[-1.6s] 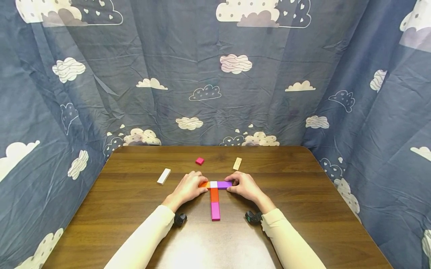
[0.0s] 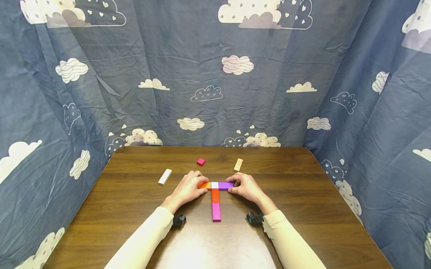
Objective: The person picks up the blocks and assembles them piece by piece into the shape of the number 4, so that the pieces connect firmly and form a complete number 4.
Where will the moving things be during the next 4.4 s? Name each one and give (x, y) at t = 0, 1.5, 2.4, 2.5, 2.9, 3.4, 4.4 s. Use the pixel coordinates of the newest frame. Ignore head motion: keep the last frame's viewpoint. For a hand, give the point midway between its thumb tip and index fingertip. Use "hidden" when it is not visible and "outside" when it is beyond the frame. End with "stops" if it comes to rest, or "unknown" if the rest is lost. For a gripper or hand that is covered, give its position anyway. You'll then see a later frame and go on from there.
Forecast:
small pink-red square block: (201, 161) (202, 162) (201, 167) (201, 167) (199, 165) (196, 171) (191, 183)
left hand: (214, 185) (210, 163) (209, 167) (208, 167) (206, 164) (204, 170) (198, 182)

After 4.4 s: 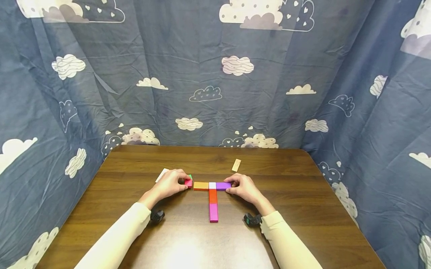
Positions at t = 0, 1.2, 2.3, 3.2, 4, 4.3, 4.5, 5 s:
left hand: (196, 183) (199, 186) (199, 186) (201, 183) (208, 192) stops
right hand: (232, 185) (232, 185) (232, 185) (242, 168) (243, 163) stops

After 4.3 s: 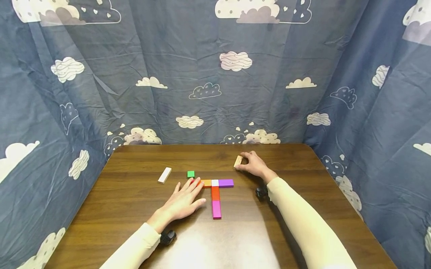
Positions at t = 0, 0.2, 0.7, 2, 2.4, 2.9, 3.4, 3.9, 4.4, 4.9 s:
light tan rectangular block: (238, 161) (238, 161) (238, 161) (237, 161) (231, 160) (224, 162) (217, 166) (216, 169) (214, 171) (214, 172)
right hand: (244, 160) (244, 160) (244, 161) (243, 158) (237, 157) (230, 160) (223, 164) (222, 166) stops

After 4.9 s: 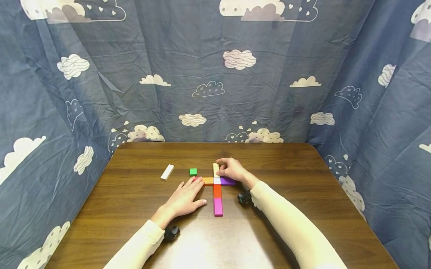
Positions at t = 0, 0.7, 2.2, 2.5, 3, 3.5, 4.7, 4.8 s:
left hand: (212, 190) (211, 190) (196, 170) (184, 169) (178, 173) (176, 172) (178, 174) (179, 175)
right hand: (222, 167) (222, 168) (225, 164) (228, 168) (233, 172) (234, 175) (234, 178) (233, 178)

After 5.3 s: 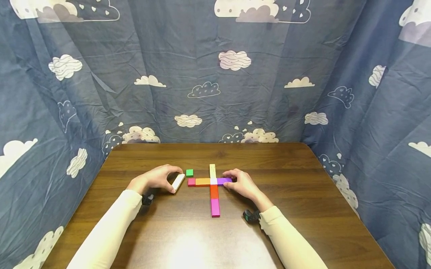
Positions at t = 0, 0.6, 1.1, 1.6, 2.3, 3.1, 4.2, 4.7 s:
long white block: (178, 183) (185, 179) (187, 174) (190, 172) stops
small green square block: (189, 173) (193, 170) (196, 165) (198, 163) stops
left hand: (186, 182) (192, 178) (195, 173) (197, 171) (197, 169) (197, 170) (202, 157) (205, 160)

